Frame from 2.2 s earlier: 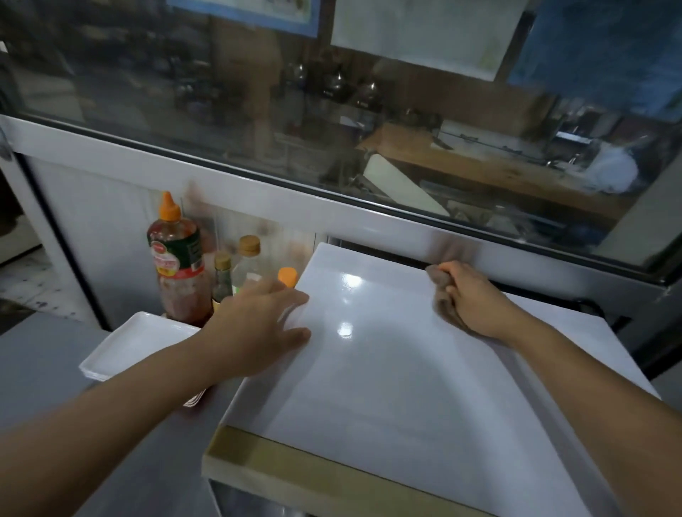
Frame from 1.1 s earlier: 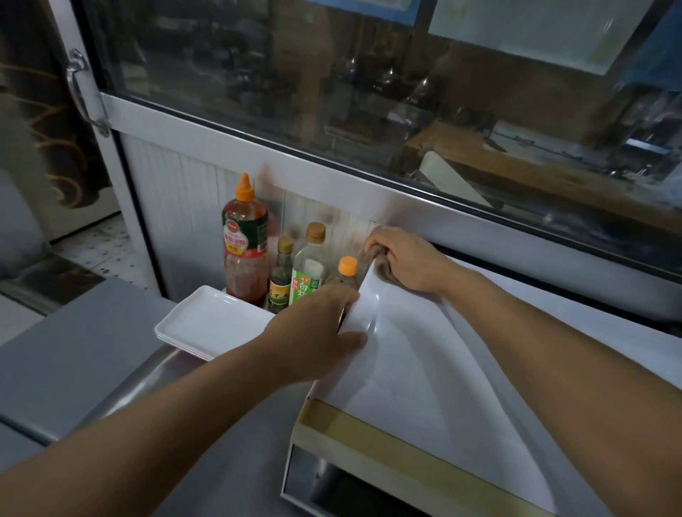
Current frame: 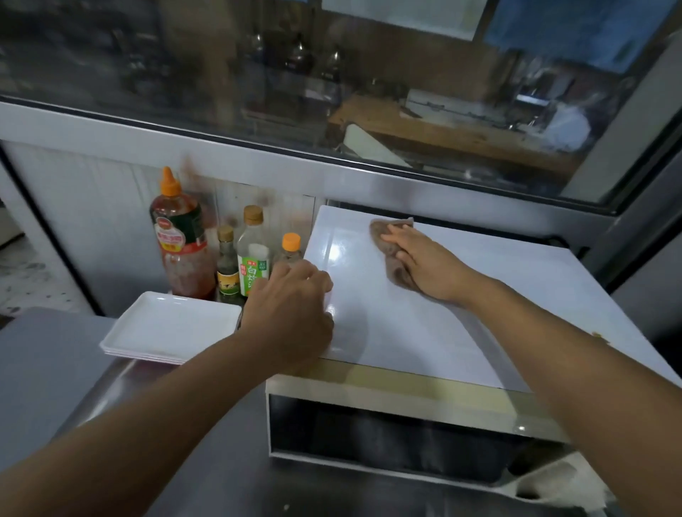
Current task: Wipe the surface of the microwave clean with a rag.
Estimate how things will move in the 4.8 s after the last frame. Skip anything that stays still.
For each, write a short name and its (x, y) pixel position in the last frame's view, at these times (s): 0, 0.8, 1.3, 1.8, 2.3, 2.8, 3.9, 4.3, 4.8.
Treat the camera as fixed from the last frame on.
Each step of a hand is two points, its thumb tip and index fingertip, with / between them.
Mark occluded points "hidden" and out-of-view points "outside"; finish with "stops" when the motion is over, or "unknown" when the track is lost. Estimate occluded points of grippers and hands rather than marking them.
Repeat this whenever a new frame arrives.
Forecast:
brown cleaning rag: (393, 253) (489, 330) (540, 319) (582, 309) (568, 285) (669, 411) (521, 335) (523, 334) (447, 327)
left hand: (330, 304)/(333, 274) (428, 316)/(420, 298) (498, 327)/(486, 302) (536, 338)/(521, 314) (556, 345)/(544, 317) (529, 362)/(531, 336) (417, 341)/(404, 314) (334, 339)/(325, 305) (294, 351)/(286, 309)
right hand: (400, 248)/(384, 227) (502, 328)/(468, 301) (554, 320)/(522, 295) (592, 307)/(576, 281) (584, 279)/(581, 260) (680, 393)/(672, 362) (501, 350)/(507, 295) (515, 328)/(515, 299) (454, 323)/(445, 291)

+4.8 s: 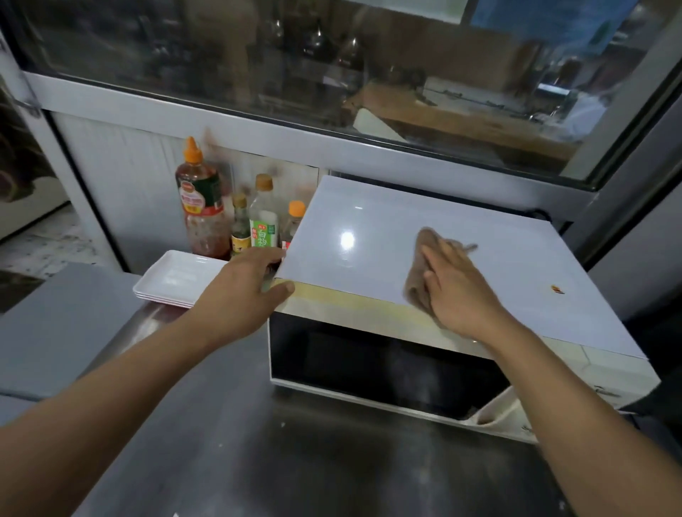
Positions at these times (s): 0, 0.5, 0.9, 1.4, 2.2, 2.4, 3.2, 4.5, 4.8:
brown cleaning rag: (422, 273) (333, 275) (308, 216) (270, 280) (322, 290) (388, 309) (507, 338) (614, 399) (611, 396)
left hand: (291, 279)/(286, 248) (287, 279)/(284, 253) (280, 279)/(284, 255) (236, 286)/(242, 260) (279, 297)/(295, 268) (313, 304)/(324, 277) (455, 336)/(468, 318) (510, 344)/(514, 327) (508, 343)/(524, 326)
right hand: (427, 268)/(423, 244) (336, 272)/(318, 238) (307, 212)/(301, 210) (259, 297)/(255, 259) (311, 309)/(324, 265) (382, 323)/(391, 279) (499, 354)/(510, 309) (642, 393)/(626, 382) (651, 395)/(656, 382)

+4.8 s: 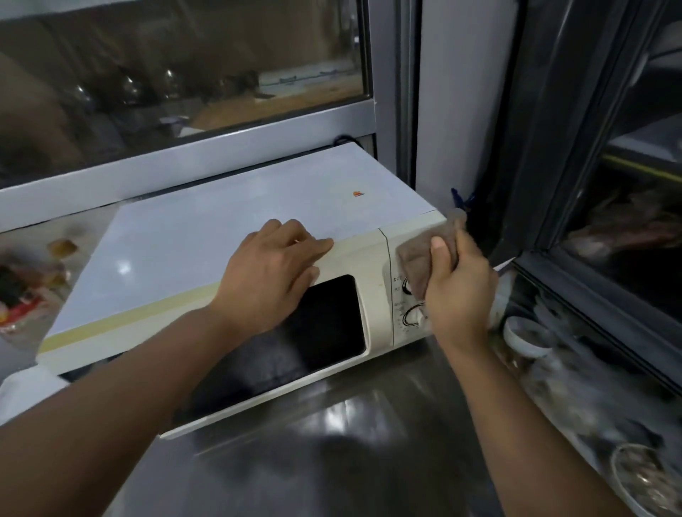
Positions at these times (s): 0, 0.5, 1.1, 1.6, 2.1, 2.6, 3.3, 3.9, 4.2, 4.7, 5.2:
brown cleaning rag: (424, 256) (369, 264) (383, 320) (386, 317) (380, 327) (373, 279) (409, 266) (447, 304) (443, 290) (429, 301) (433, 300)
left hand: (313, 263)/(326, 240) (310, 254)/(330, 231) (309, 251)/(330, 230) (310, 249)/(332, 229) (308, 251)/(330, 231) (311, 251)/(331, 231) stops
right hand: (441, 236)/(449, 224) (353, 261)/(370, 237) (358, 326)/(384, 299) (358, 327)/(389, 314) (370, 329)/(391, 305) (368, 296)/(386, 259) (408, 274)/(421, 258) (447, 301)/(458, 296) (441, 284)/(449, 280) (434, 300)/(440, 296) (437, 298)/(441, 293)

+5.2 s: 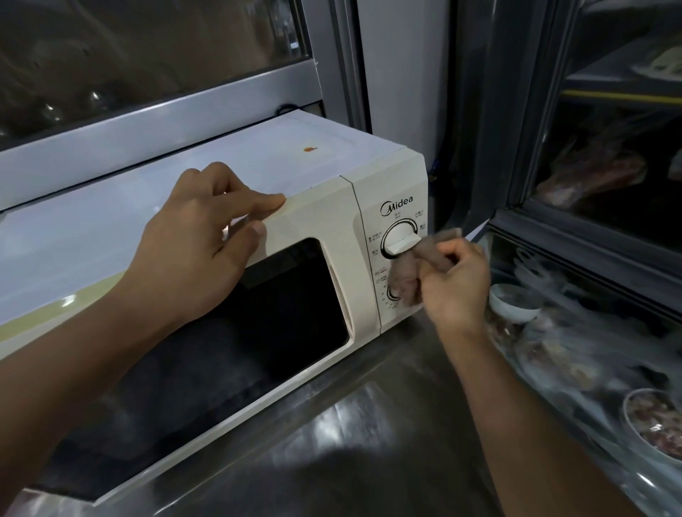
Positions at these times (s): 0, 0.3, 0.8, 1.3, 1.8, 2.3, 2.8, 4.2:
brown cleaning rag: (418, 264) (426, 262) (428, 274) (388, 336) (383, 291) (385, 338) (405, 327) (419, 318)
right hand: (422, 262)/(427, 253) (422, 255)/(433, 249) (422, 270)/(436, 267) (392, 329)/(394, 329) (385, 291)/(386, 260) (392, 338)/(392, 325) (418, 323)/(417, 313) (422, 317)/(425, 305)

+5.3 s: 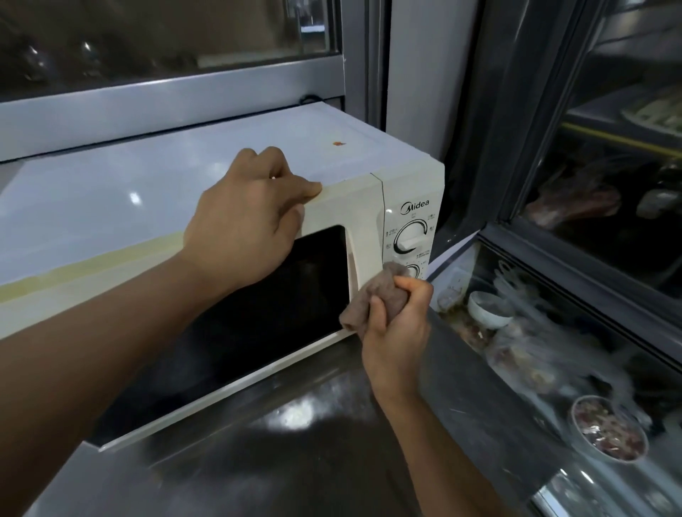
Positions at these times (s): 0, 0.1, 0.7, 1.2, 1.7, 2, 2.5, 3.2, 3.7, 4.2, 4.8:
brown cleaning rag: (375, 297) (371, 267) (363, 297) (359, 269) (339, 336) (332, 346) (282, 370) (284, 366) (326, 344) (154, 429) (212, 401)
left hand: (295, 196)/(314, 174) (295, 195)/(313, 173) (295, 195)/(315, 173) (295, 195)/(315, 171) (294, 193)/(313, 170) (283, 187)/(297, 150) (12, 294)/(65, 257) (17, 296)/(63, 261) outside outside outside
right hand: (378, 290)/(394, 274) (377, 265)/(395, 250) (354, 295)/(375, 281) (353, 277)/(375, 262) (344, 341)/(349, 333) (329, 342)/(327, 350) (285, 361)/(303, 351) (280, 363)/(305, 347) (329, 345)/(350, 328) (150, 431)/(190, 402) (202, 410)/(231, 382)

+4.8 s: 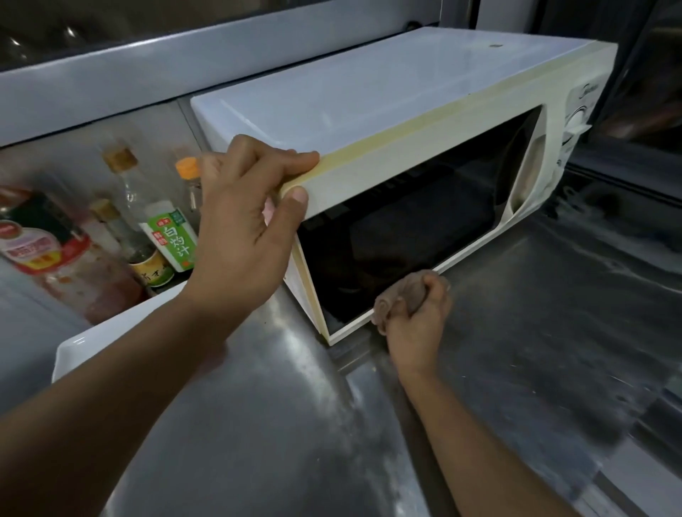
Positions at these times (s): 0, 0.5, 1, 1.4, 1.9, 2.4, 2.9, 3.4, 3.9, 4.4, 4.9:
brown cleaning rag: (404, 296) (334, 335) (302, 245) (329, 321) (314, 246) (443, 184) (509, 142) (487, 222) (464, 236) (447, 183) (406, 198)
left hand: (298, 183)/(313, 153) (279, 178)/(310, 152) (253, 190)/(289, 174) (262, 193)/(289, 177) (283, 159)/(308, 152) (340, 139)/(364, 128) (363, 128)/(370, 133) (360, 133)/(370, 133) (359, 134)/(373, 133) (363, 131)/(373, 130) (339, 138)/(355, 133)
right hand: (398, 304)/(416, 279) (322, 349)/(340, 327) (292, 247)/(319, 232) (317, 331)/(334, 321) (301, 247)/(319, 219) (420, 196)/(440, 168) (516, 146)/(527, 119) (496, 230)/(496, 208) (463, 236)/(478, 217) (443, 201)/(458, 176) (406, 201)/(418, 178)

